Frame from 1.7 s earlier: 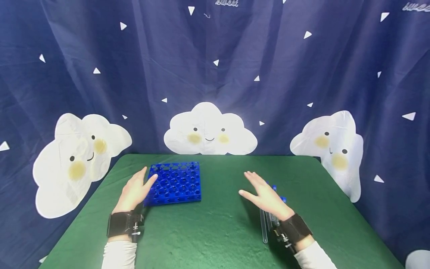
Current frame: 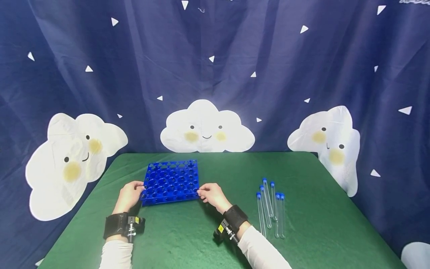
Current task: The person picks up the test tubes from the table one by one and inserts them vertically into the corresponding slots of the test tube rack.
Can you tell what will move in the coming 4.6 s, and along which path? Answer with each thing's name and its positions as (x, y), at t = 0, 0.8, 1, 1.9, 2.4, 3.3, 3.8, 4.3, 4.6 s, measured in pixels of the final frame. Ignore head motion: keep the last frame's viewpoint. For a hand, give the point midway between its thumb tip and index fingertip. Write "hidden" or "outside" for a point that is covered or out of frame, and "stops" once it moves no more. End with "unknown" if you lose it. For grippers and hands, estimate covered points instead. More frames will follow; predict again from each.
blue test tube rack: (171, 182) (185, 183) (190, 184) (213, 191) (223, 194) stops
left hand: (141, 187) (156, 188) (161, 189) (184, 196) (194, 199) (195, 200) (195, 208) (196, 212) (196, 212)
right hand: (197, 194) (212, 196) (217, 198) (243, 208) (254, 214) (254, 214) (257, 208) (262, 202) (262, 201)

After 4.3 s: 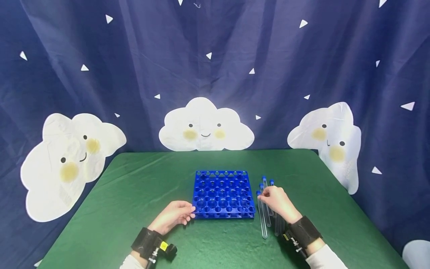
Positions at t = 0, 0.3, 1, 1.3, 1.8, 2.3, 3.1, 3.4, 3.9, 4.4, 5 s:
clear test tube with blue cap: (261, 215) (262, 215) (261, 215) (263, 214) (265, 211) (267, 203) (263, 181) (256, 175) (239, 172) (224, 170) (209, 170)
right hand: (262, 201) (262, 200) (258, 198) (262, 198) (262, 195) (267, 187) (264, 168) (258, 163) (242, 160) (226, 159) (211, 162)

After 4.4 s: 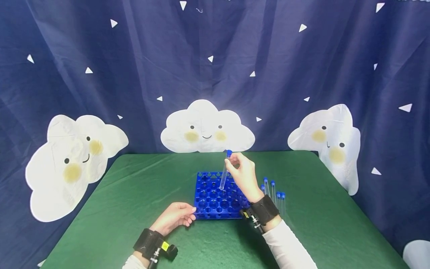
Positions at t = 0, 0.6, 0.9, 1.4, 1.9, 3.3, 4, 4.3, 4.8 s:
clear test tube with blue cap: (225, 171) (210, 171) (203, 173) (200, 176) (199, 180) stops
right hand: (227, 160) (212, 163) (205, 165) (199, 168) (198, 172) (208, 171) (239, 168) (250, 172) (260, 182)

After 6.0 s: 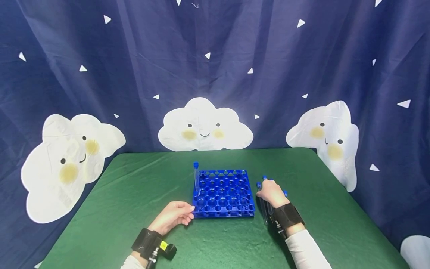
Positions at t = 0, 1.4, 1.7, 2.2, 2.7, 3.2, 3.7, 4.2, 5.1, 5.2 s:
clear test tube with blue cap: (264, 204) (263, 188) (259, 182) (246, 171) (229, 166) (213, 170) (207, 173) (207, 177) stops
right hand: (261, 195) (262, 181) (258, 173) (245, 164) (229, 161) (213, 166) (206, 169) (206, 173) stops

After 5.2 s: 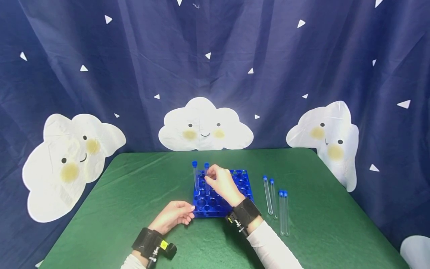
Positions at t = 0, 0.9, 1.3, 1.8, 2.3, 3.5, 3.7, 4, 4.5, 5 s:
clear test tube with blue cap: (268, 195) (268, 195) (268, 195) (268, 195) (268, 195) (267, 196) (267, 195) (266, 192) (264, 185) (258, 175)
right hand: (206, 176) (215, 175) (232, 172) (251, 172) (264, 180) (267, 187) (267, 187) (267, 185) (265, 174) (259, 164)

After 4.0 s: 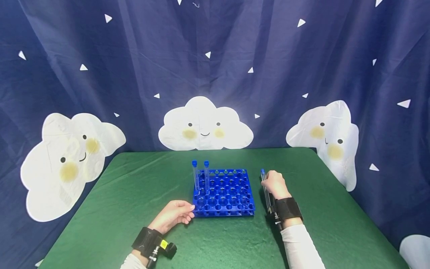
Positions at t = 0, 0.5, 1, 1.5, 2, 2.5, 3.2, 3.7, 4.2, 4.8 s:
clear test tube with blue cap: (266, 191) (264, 184) (258, 173) (248, 167) (234, 168) (223, 173) (219, 176) stops
right hand: (267, 184) (265, 174) (259, 164) (249, 159) (236, 162) (223, 168) (219, 172) stops

